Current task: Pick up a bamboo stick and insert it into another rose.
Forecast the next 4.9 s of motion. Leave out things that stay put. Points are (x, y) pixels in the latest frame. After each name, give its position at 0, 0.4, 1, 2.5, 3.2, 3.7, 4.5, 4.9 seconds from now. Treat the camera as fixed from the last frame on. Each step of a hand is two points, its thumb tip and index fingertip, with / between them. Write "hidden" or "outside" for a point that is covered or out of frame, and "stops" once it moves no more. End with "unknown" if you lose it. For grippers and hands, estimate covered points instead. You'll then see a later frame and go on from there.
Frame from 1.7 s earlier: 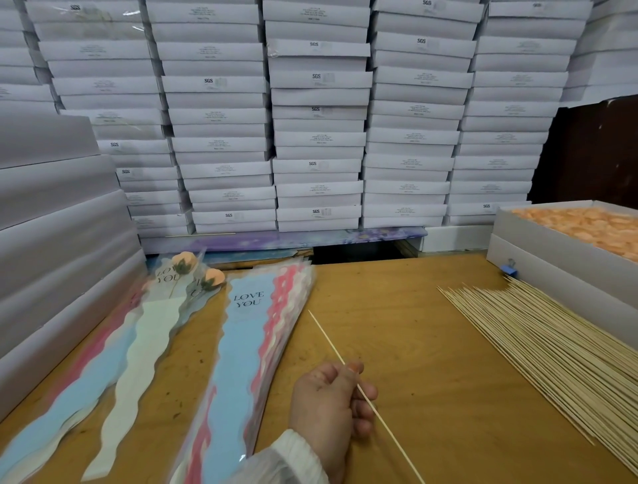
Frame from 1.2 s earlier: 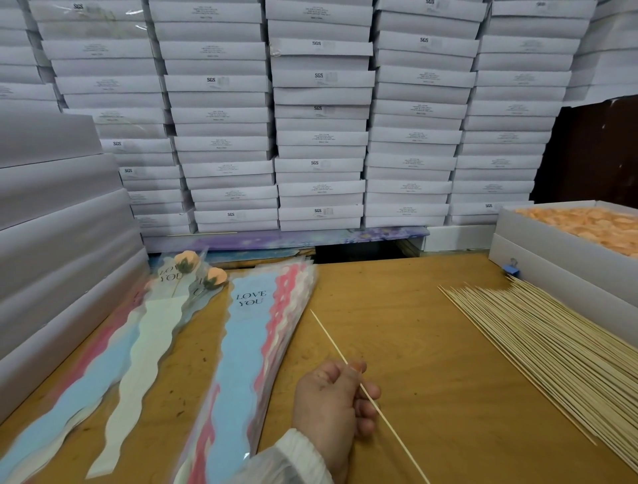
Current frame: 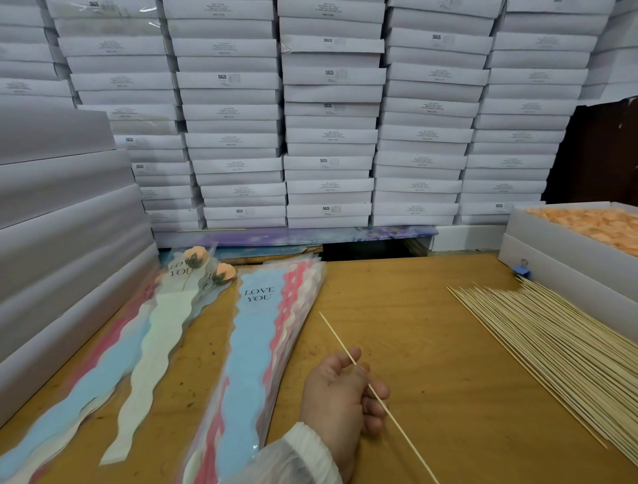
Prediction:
bamboo stick: hidden hidden (352, 384) (388, 390) stops
peach rose head: hidden hidden (468, 287) (404, 316) (406, 317) (398, 320) (412, 312) (411, 314)

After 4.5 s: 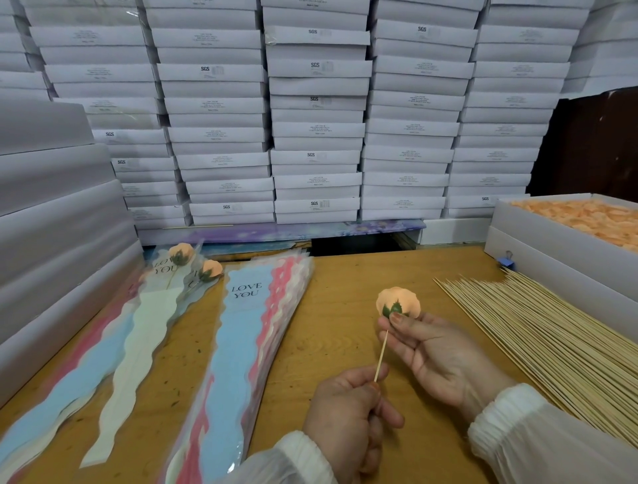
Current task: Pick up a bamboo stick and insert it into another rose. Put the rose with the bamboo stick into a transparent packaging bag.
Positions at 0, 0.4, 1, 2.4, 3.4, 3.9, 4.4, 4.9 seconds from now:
bamboo stick: (375, 383) (376, 384) (376, 384) (372, 379) (358, 377) (389, 352) (377, 322) (378, 334)
peach rose head: (398, 304) (397, 307) (392, 313) (386, 305) (341, 264) (388, 229) (362, 197) (368, 213)
left hand: (372, 390)/(388, 370) (372, 390)/(388, 371) (373, 387)/(389, 368) (369, 382)/(384, 364) (353, 356)/(357, 343) (406, 417)/(412, 424) (403, 389)/(398, 405) (247, 320)/(212, 331)
right hand: (385, 318)/(383, 310) (383, 323)/(380, 314) (381, 324)/(377, 319) (372, 327)/(383, 305) (348, 381)/(349, 401) (385, 329)/(369, 330) (369, 349)/(363, 346) (368, 357)/(362, 346)

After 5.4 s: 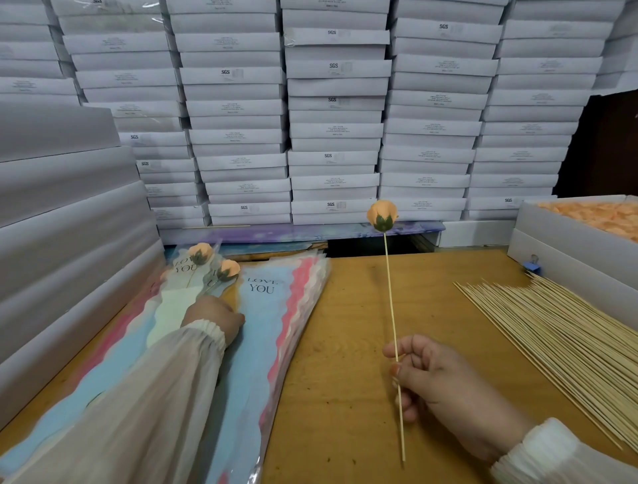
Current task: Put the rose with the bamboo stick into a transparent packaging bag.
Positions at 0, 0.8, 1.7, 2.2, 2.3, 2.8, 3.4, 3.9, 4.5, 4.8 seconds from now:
bamboo stick: (395, 341) (409, 332) (380, 366) (408, 312) (408, 311) (418, 311) (424, 302) (409, 300) (433, 308) (401, 351)
peach rose head: (383, 215) (417, 233) (344, 240) (434, 193) (439, 192) (429, 213) (457, 211) (447, 193) (488, 215) (420, 227)
clear blue LOVE YOU bag: (239, 364) (370, 419) (380, 447) (374, 456) (377, 458) (356, 462) (347, 465) (373, 465) (376, 469) (383, 464)
left hand: (236, 314)/(230, 325) (362, 374)/(349, 379) (357, 334)/(350, 340) (385, 370)/(364, 351) (381, 369)/(364, 352) (372, 375)/(357, 368) (376, 387)/(352, 381) (389, 382)/(375, 375) (397, 397)/(384, 384) (399, 388)/(385, 375)
right hand: (386, 366)/(378, 354) (393, 350)/(388, 339) (374, 395)/(368, 381) (389, 343)/(390, 331) (387, 344)/(386, 332) (407, 329)/(400, 318) (408, 313)/(403, 302) (388, 327)/(388, 319) (433, 294)/(419, 296) (395, 318)/(386, 323)

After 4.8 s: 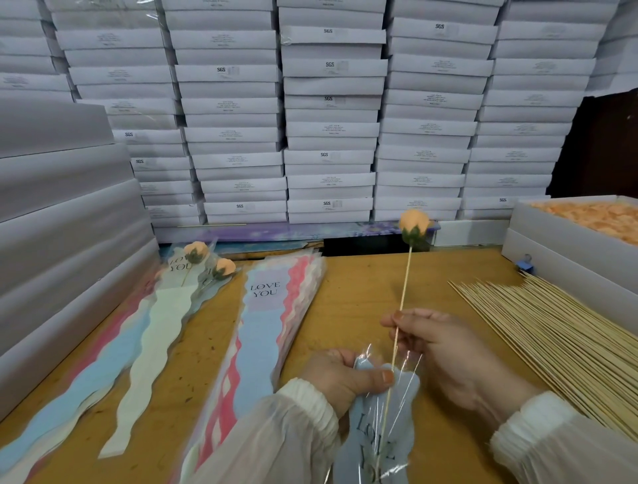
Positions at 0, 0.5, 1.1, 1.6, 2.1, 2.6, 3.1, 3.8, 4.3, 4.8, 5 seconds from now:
bamboo stick: (395, 349) (407, 361) (396, 385) (407, 412) (391, 426) (393, 440) (377, 447) (374, 436) (379, 443) (381, 447) (386, 443)
peach rose head: (415, 227) (427, 242) (397, 264) (432, 290) (391, 317) (394, 337) (377, 345) (370, 331) (379, 342) (390, 340) (392, 333)
clear blue LOVE YOU bag: (377, 461) (389, 464) (392, 462) (393, 467) (384, 456) (399, 457) (385, 447) (378, 441) (384, 446) stops
left hand: (392, 387)/(380, 374) (407, 391)/(396, 374) (401, 373)/(388, 360) (413, 399)/(404, 381) (395, 366)/(381, 358) (386, 353)/(387, 358) (353, 327)/(368, 333) (346, 314)/(359, 313) (354, 320)/(364, 325) (374, 330)/(385, 327) (400, 396)/(410, 382)
right hand: (390, 317)/(381, 322) (414, 293)/(401, 293) (386, 325)/(385, 325) (429, 287)/(427, 268) (401, 302)/(386, 303) (404, 295)/(379, 318) (384, 335)/(377, 309) (394, 317)/(386, 299) (386, 331)/(387, 331) (400, 308)/(395, 310) (408, 301)/(405, 297)

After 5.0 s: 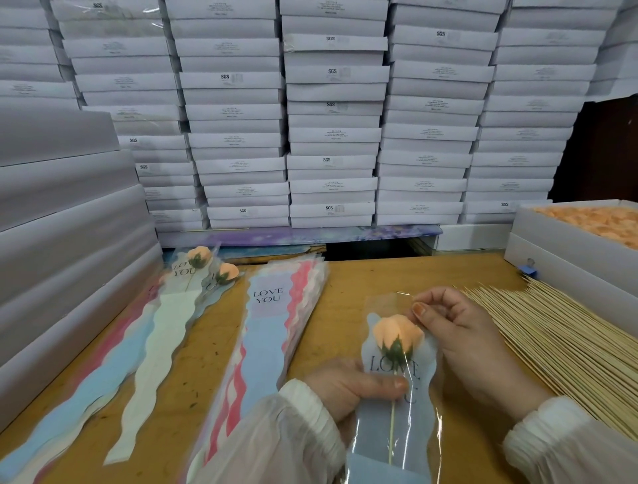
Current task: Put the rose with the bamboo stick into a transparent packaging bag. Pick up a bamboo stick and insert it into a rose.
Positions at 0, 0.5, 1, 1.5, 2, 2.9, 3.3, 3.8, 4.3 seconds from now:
bamboo stick: (392, 449) (394, 445) (381, 415) (367, 387) (398, 337) (420, 300) (400, 298) (187, 254) (183, 296)
peach rose head: (397, 338) (401, 338) (377, 315) (350, 292) (407, 253) (436, 228) (409, 219) (222, 191) (209, 250)
clear blue LOVE YOU bag: (392, 449) (396, 448) (383, 425) (373, 402) (398, 362) (412, 340) (394, 333) (169, 292) (167, 323)
left hand: (406, 402)/(415, 388) (421, 407)/(393, 376) (390, 378)/(389, 368) (370, 338)/(372, 333) (409, 410)/(402, 391) (411, 395)/(397, 396) (403, 411)/(394, 414) (159, 312)/(161, 322) (155, 349)/(140, 349)
right hand: (412, 306)/(409, 303) (423, 297)/(418, 297) (415, 306)/(422, 288) (372, 405)/(353, 386) (400, 335)/(392, 317) (404, 329)/(396, 325) (396, 328)/(380, 322) (368, 354)/(360, 340) (366, 366)/(364, 341)

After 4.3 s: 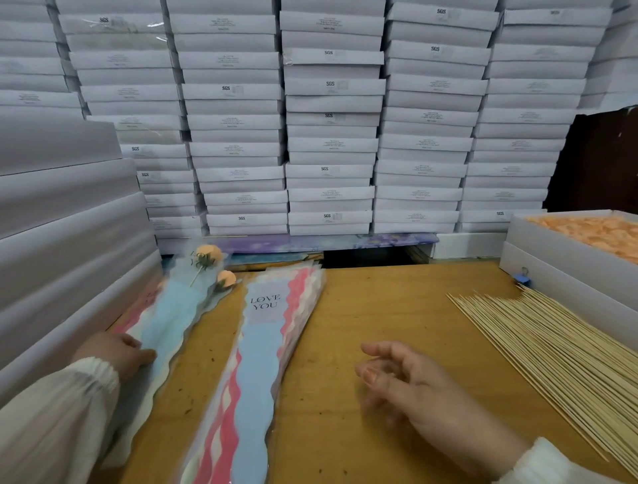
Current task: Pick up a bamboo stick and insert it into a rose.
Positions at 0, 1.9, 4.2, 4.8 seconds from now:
peach rose head: (207, 256) (226, 262) stops
clear blue LOVE YOU bag: (164, 329) (162, 343) stops

